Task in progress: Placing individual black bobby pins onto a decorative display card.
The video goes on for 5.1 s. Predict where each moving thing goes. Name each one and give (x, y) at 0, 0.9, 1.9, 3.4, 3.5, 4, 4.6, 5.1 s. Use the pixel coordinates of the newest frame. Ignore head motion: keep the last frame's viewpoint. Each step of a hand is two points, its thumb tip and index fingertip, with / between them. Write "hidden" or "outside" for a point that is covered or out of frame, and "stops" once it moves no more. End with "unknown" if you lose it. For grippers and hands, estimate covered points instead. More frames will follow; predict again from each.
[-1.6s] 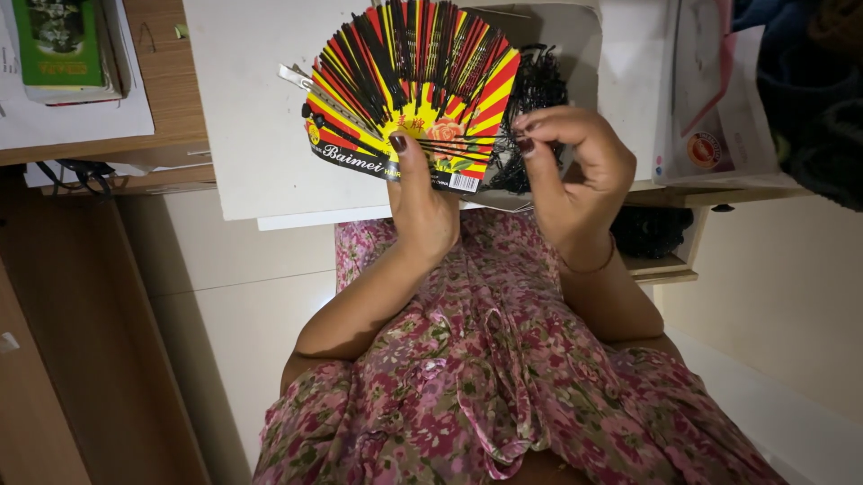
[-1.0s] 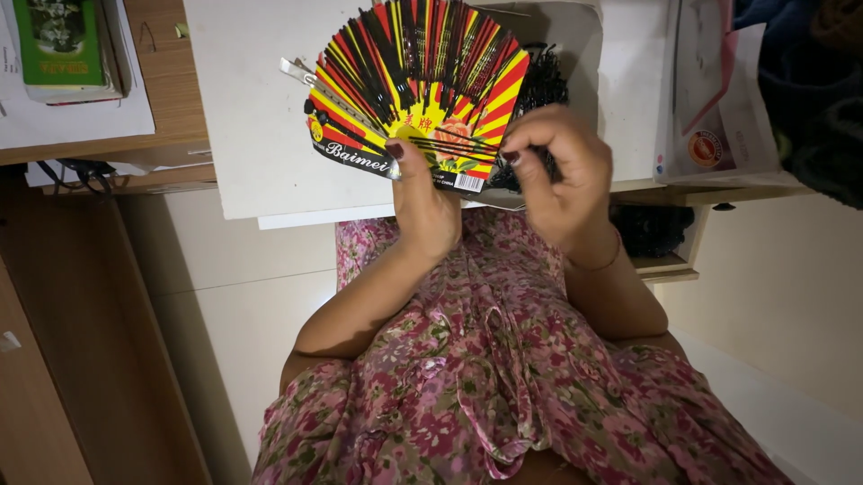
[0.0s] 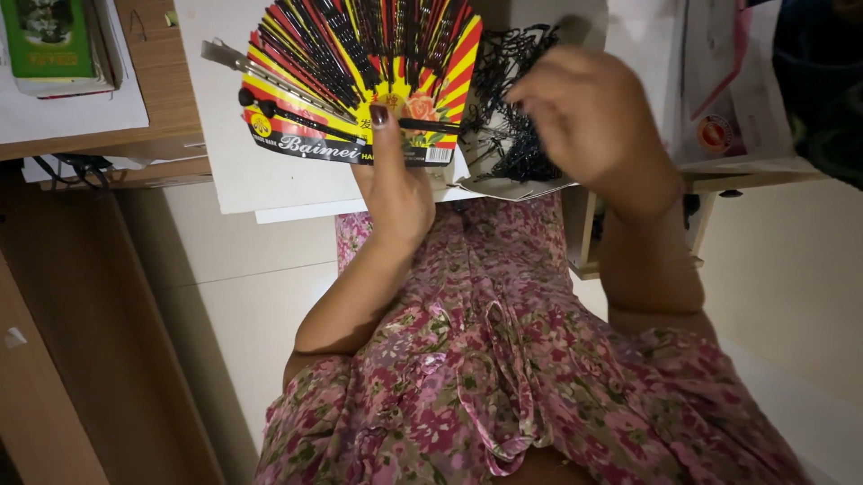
red and yellow bobby pin display card: (361, 78) (362, 76) (356, 74) (400, 84) (395, 85) (409, 87) (400, 83) (368, 78)
black bobby pin: hidden hidden (515, 90) (485, 123) (485, 129) (473, 136) hidden hidden
left hand: (397, 131)/(400, 99) (384, 114)/(387, 91) (379, 117)/(385, 89) (405, 134)/(433, 179) (401, 134)/(423, 180) (426, 147)/(433, 118) (412, 124)/(454, 141) (381, 113)/(379, 73)
right hand: (533, 97)/(507, 99) (498, 102)/(498, 102) (522, 96)/(510, 93) (518, 130)/(509, 130) (525, 130)/(513, 129) (519, 140)/(504, 134) (533, 98)/(530, 97) (503, 125)/(514, 111)

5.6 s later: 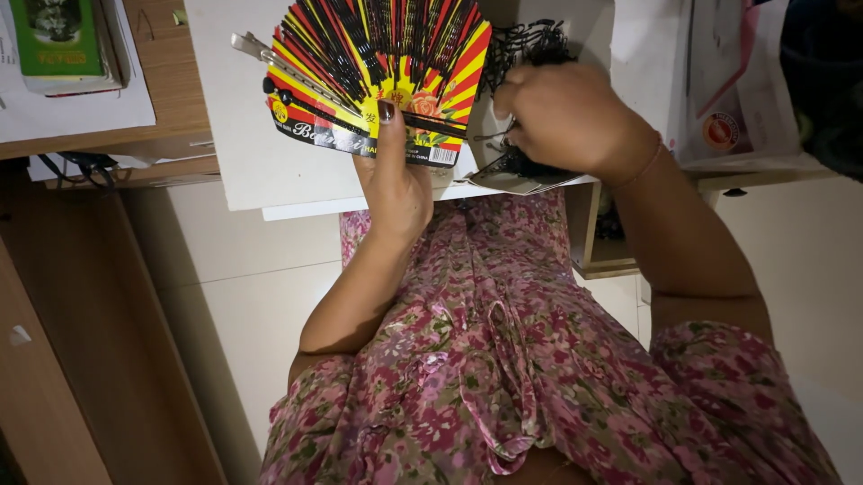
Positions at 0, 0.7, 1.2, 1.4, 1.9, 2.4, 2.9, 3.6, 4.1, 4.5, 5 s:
red and yellow bobby pin display card: (378, 78) (375, 78) (375, 77) (376, 79) (375, 79) (377, 79) (377, 73) (385, 71) (387, 72) (388, 74) (400, 77)
black bobby pin: hidden hidden hidden hidden hidden hidden hidden hidden (548, 62) (529, 99) (505, 121)
left hand: (397, 118)/(394, 83) (393, 115)/(371, 77) (384, 116)/(393, 80) (383, 117)/(389, 81) (382, 117)/(361, 77) (378, 111)/(372, 69) (383, 114)/(359, 71) (392, 114)/(388, 72) (398, 113)/(403, 72) (407, 120)/(411, 85) (416, 121)/(442, 112)
right hand: (520, 135)/(504, 118) (540, 70)/(516, 46) (551, 58)/(553, 56) (540, 93)/(539, 90) (528, 96)/(522, 95) (560, 104)/(543, 107) (539, 145)/(546, 124) (531, 96)/(537, 92) (563, 59)/(543, 50) (555, 91)/(527, 92) (539, 113)/(512, 116)

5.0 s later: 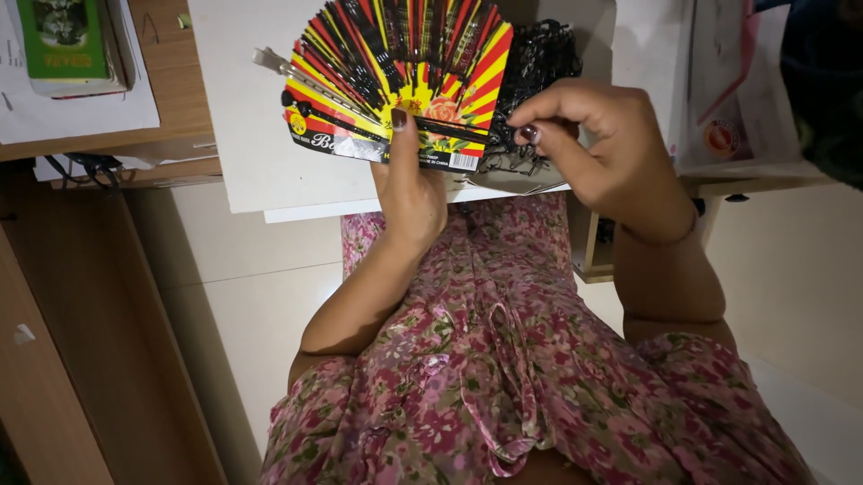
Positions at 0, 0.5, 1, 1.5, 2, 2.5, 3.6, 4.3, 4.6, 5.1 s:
red and yellow bobby pin display card: (398, 81) (417, 90) (413, 90) (434, 102) (422, 98) (425, 104) (362, 96) (372, 93) stops
black bobby pin: (502, 127) (485, 130) (483, 134) hidden hidden hidden hidden hidden hidden hidden
left hand: (413, 125)/(440, 116) (431, 155)/(440, 106) (432, 152)/(420, 112) (457, 152)/(463, 176) (440, 156)/(455, 198) (459, 148)/(469, 189) (408, 144)/(408, 173) (409, 131)/(409, 124) (413, 136)/(407, 119) (409, 129)/(393, 102)
right hand: (535, 119)/(509, 122) (522, 125)/(525, 123) (531, 127)/(523, 131) (520, 151)/(499, 128) (500, 144)/(485, 138) (501, 151)/(475, 135) (518, 134)/(521, 141) (510, 110)/(497, 109) (519, 121)/(517, 116) (505, 116)/(507, 114)

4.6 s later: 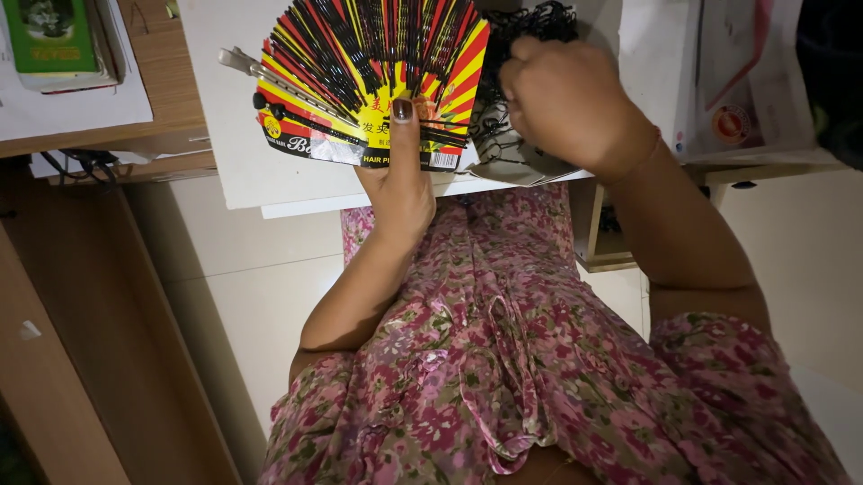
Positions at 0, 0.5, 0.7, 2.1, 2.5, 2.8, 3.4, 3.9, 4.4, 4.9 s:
red and yellow bobby pin display card: (372, 82) (370, 78) (370, 78) (391, 76) (396, 77) (409, 77) (424, 84) (402, 80) stops
black bobby pin: hidden hidden hidden (597, 56) (565, 91) (504, 111) (484, 128) hidden hidden hidden
left hand: (412, 123)/(406, 106) (407, 115)/(391, 87) (404, 116)/(397, 99) (394, 109)/(445, 102) (426, 133)/(390, 104) (430, 131)/(403, 103) (437, 138)/(455, 167) (404, 118)/(421, 78) (412, 118)/(433, 101) (415, 114)/(422, 77)
right hand: (523, 105)/(521, 100) (508, 100)/(510, 98) (512, 87)/(502, 83) (623, 36)/(623, 29) (590, 81)/(593, 79) (551, 103)/(546, 104) (511, 129)/(520, 112) (512, 127)/(508, 76) (539, 97)/(544, 94) (537, 82)/(523, 82)

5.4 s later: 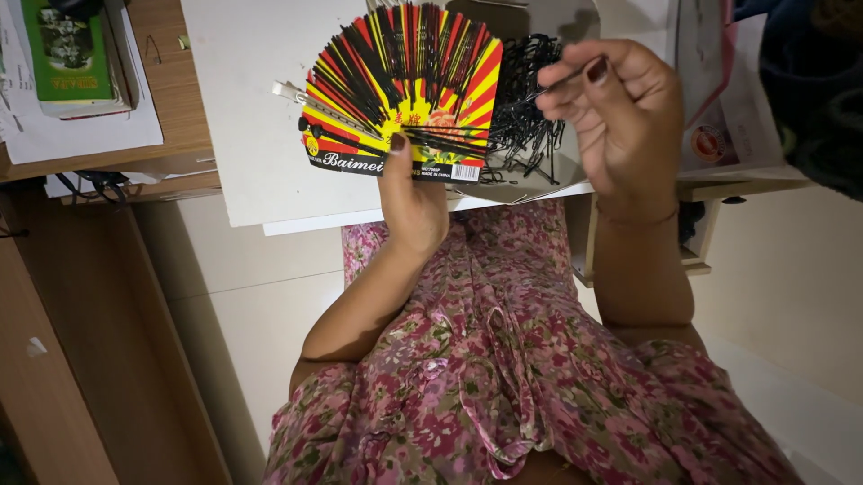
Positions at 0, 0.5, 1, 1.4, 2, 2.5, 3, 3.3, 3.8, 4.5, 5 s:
red and yellow bobby pin display card: (402, 96) (405, 94) (414, 93) (416, 93) (401, 93) (404, 92) (420, 97) (436, 98) (433, 115) (377, 88) (369, 89)
black bobby pin: (564, 79) (565, 99) (578, 100) (582, 99) (565, 104) (555, 108) (535, 117) (509, 131) hidden hidden hidden
left hand: (410, 146)/(421, 165) (452, 162)/(446, 133) (436, 147)/(444, 189) (430, 145)/(441, 194) (423, 144)/(427, 185) (420, 145)/(431, 184) (438, 164)/(459, 155) (457, 171)/(475, 148) (472, 169)/(467, 236) (386, 116)/(415, 173) (379, 118)/(350, 84)
right hand: (586, 63)/(567, 54) (589, 81)/(573, 75) (593, 87)/(579, 89) (604, 92)/(597, 89) (597, 101)/(587, 97) (590, 109)/(585, 101) (585, 115)/(576, 112) (545, 119)/(551, 80) (521, 129)/(495, 100) (517, 129)/(517, 76) (519, 147)/(494, 129)

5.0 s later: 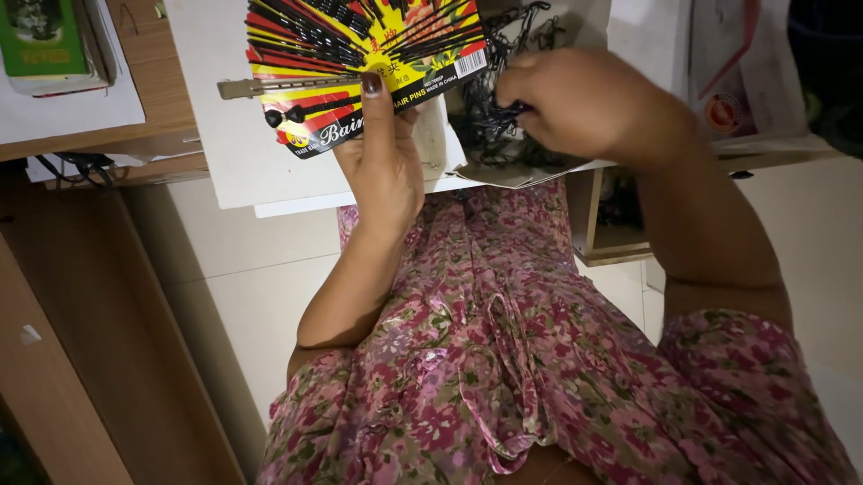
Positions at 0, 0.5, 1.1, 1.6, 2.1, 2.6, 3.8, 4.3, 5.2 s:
red and yellow bobby pin display card: (364, 59) (388, 46) (396, 36) (405, 41) (426, 47) (428, 49) (390, 44) (371, 45) (372, 44)
black bobby pin: hidden hidden (537, 42) (523, 42) (512, 60) (510, 75) hidden hidden hidden
left hand: (375, 92)/(344, 55) (385, 88)/(396, 62) (403, 92)/(365, 45) (417, 92)/(431, 129) (435, 112)/(444, 170) (432, 111)/(443, 173) (396, 87)/(407, 160) (383, 87)/(406, 156) (384, 83)/(391, 125)
right hand: (528, 121)/(501, 103) (495, 59)/(491, 61) (554, 44)/(551, 43) (574, 36)/(559, 35) (562, 50)/(553, 51) (569, 60)/(547, 62) (549, 75)/(539, 68) (540, 83)/(522, 71) (551, 39)/(520, 11)

